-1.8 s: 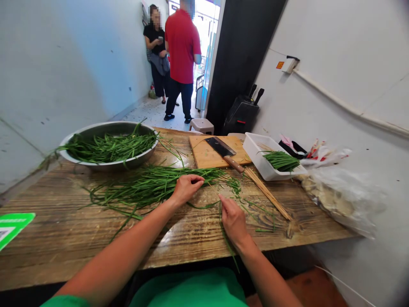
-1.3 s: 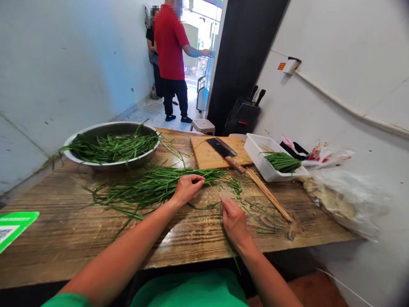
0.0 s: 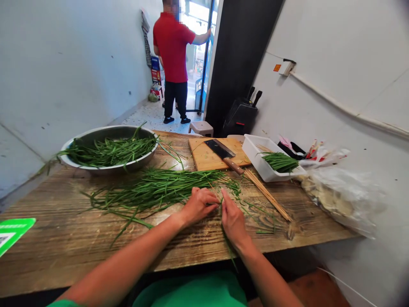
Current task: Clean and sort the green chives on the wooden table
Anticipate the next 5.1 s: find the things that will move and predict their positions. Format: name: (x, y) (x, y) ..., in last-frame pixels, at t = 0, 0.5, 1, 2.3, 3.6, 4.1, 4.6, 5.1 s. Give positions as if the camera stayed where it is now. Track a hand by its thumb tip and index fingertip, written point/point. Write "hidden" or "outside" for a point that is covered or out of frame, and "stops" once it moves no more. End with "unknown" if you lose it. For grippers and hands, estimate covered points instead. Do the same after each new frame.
left hand: (216, 200)/(218, 201) (204, 187)/(206, 187) (204, 185)/(206, 185) (204, 184)/(205, 186) (206, 187)/(207, 184) (205, 181)/(206, 179) (208, 184)/(208, 182) (208, 191)/(208, 191)

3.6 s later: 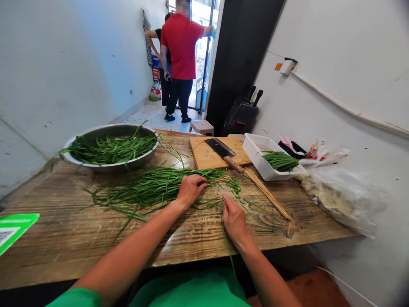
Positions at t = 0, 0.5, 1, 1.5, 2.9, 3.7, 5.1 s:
left hand: (206, 185)/(207, 182) (205, 179)/(206, 178) (208, 182)/(208, 180) (208, 189)/(208, 189) (206, 181)/(208, 182) (207, 183)/(210, 182) (208, 190)/(207, 192)

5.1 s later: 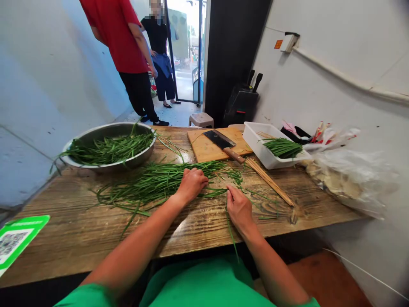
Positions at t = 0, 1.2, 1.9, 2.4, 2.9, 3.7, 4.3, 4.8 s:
small bunch of green chives on a bamboo skewer: (222, 194) (221, 196) (221, 194) (214, 184) (203, 196) (237, 178) (212, 194) (208, 193)
left hand: (208, 183)/(208, 185) (206, 178)/(208, 178) (213, 185)/(216, 184) (220, 195)/(225, 180) (176, 212)/(184, 208) (193, 180)/(194, 181) (196, 176)/(196, 177) (199, 173)/(200, 174)
right hand: (230, 193)/(226, 186) (227, 195)/(223, 191) (228, 194)/(223, 187) (221, 186)/(218, 170) (227, 185)/(225, 178) (255, 166)/(250, 161) (226, 180)/(222, 179) (221, 183)/(217, 182)

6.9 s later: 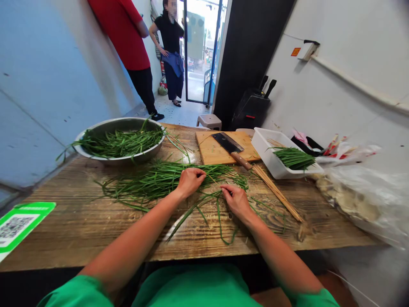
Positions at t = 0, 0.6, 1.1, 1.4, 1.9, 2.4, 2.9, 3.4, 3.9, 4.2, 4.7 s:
small bunch of green chives on a bamboo skewer: (210, 198) (214, 200) (211, 202) (209, 204) stops
left hand: (205, 175)/(207, 176) (218, 186)/(222, 186) (205, 177)/(205, 179) (206, 174)/(207, 175) stops
right hand: (224, 190)/(218, 187) (229, 187)/(223, 180) (228, 187)/(222, 183) (225, 188)/(220, 183) (224, 189)/(219, 185) stops

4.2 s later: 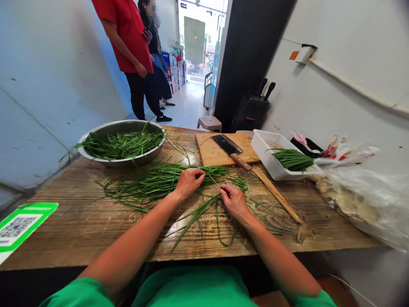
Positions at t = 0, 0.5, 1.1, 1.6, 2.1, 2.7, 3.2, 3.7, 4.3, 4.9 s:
small bunch of green chives on a bamboo skewer: (205, 206) (205, 206) (209, 205) (210, 203) (209, 204) (207, 205) (208, 205) (210, 201) (211, 202) (249, 177)
left hand: (204, 176)/(206, 175) (205, 176)/(207, 175) (217, 190)/(221, 189) (207, 175)/(207, 177) (208, 173)/(209, 171) (206, 173)/(207, 174) (205, 174)/(208, 173) (216, 187)/(221, 187) (207, 183)/(204, 186) (186, 166)/(190, 165)
right hand: (222, 191)/(218, 187) (222, 191)/(218, 188) (228, 188)/(222, 179) (229, 187)/(223, 182) (224, 188)/(220, 183) (222, 188)/(218, 185) (224, 189)/(218, 185) (226, 189)/(221, 177) (230, 188)/(222, 182) (283, 172)/(282, 163)

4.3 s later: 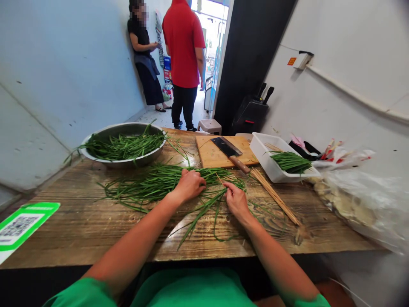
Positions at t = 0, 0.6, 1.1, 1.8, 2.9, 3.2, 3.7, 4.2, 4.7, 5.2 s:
small bunch of green chives on a bamboo skewer: (210, 203) (247, 179) (221, 195) (209, 203) (208, 204) (208, 204) (208, 204) (212, 202) stops
left hand: (206, 185)/(203, 187) (186, 167)/(190, 166) (208, 182)/(208, 183) (204, 173)/(206, 177) (204, 174)/(207, 175) (204, 175)/(207, 176) (205, 175)/(208, 175) (214, 189)/(218, 190) (205, 180)/(205, 181) (205, 178)/(208, 178)
right hand: (229, 189)/(222, 184) (281, 174)/(280, 165) (239, 182)/(234, 178) (226, 190)/(219, 185) (225, 190)/(218, 185) (225, 190)/(217, 185) (225, 191)/(218, 186) (227, 189)/(220, 184) (232, 187)/(225, 181) (231, 187)/(224, 182)

